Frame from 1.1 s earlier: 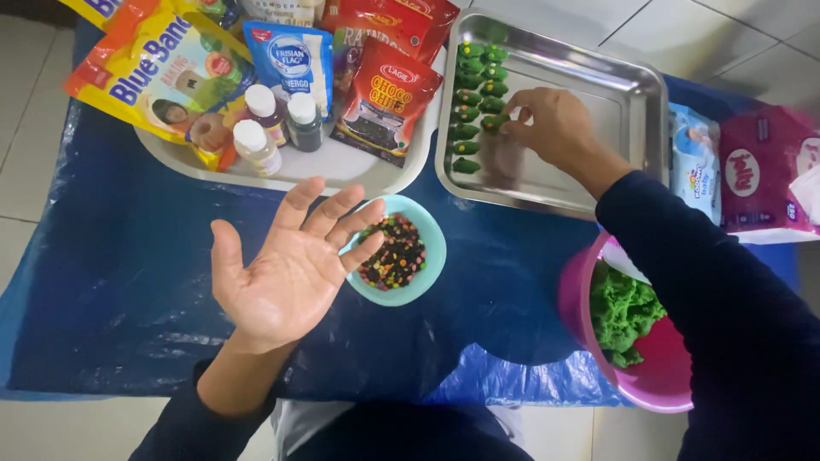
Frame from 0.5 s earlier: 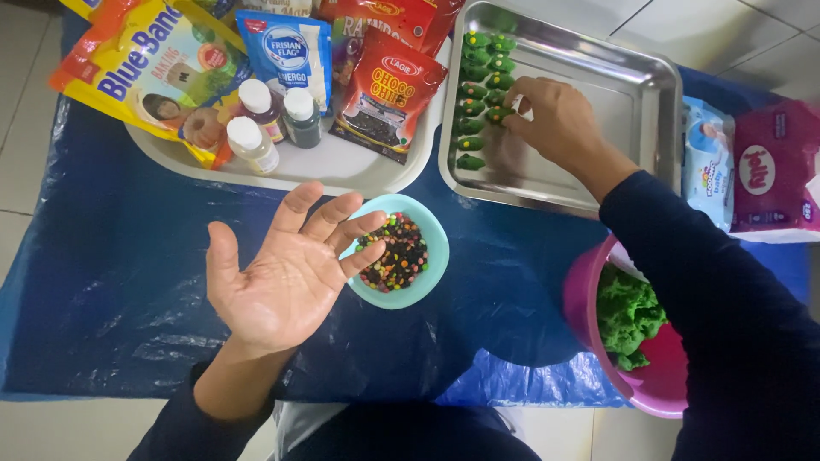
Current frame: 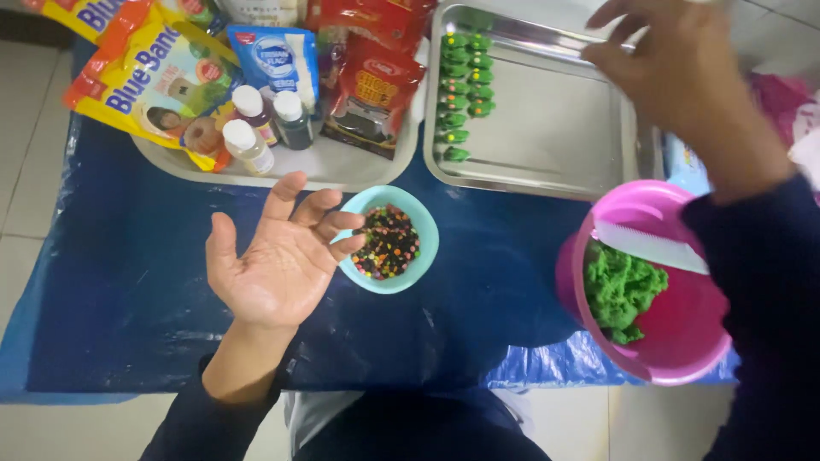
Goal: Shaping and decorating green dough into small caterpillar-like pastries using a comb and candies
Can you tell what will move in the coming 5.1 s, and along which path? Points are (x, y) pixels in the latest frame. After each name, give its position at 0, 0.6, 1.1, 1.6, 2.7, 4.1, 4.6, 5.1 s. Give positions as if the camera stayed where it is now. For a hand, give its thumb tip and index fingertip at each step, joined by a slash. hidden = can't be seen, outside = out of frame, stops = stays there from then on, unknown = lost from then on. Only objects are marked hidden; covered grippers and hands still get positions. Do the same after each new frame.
small piece of green dough: hidden hidden hidden hidden (723, 274) (641, 302) (672, 307) (657, 304)
left hand: (219, 216)/(303, 178) (488, 350)/(470, 362) (637, 367)/(616, 348) (641, 369)/(617, 347) (684, 299)/(706, 279) (617, 243)/(690, 233) (675, 296)/(703, 245) (669, 294)/(693, 261)
right hand: (588, 54)/(597, 33) (685, 303)/(680, 289) (642, 283)/(646, 282) (648, 274)/(656, 266) (719, 285)/(734, 277) (619, 302)/(637, 288) (658, 310)/(700, 290) (692, 316)/(707, 296)

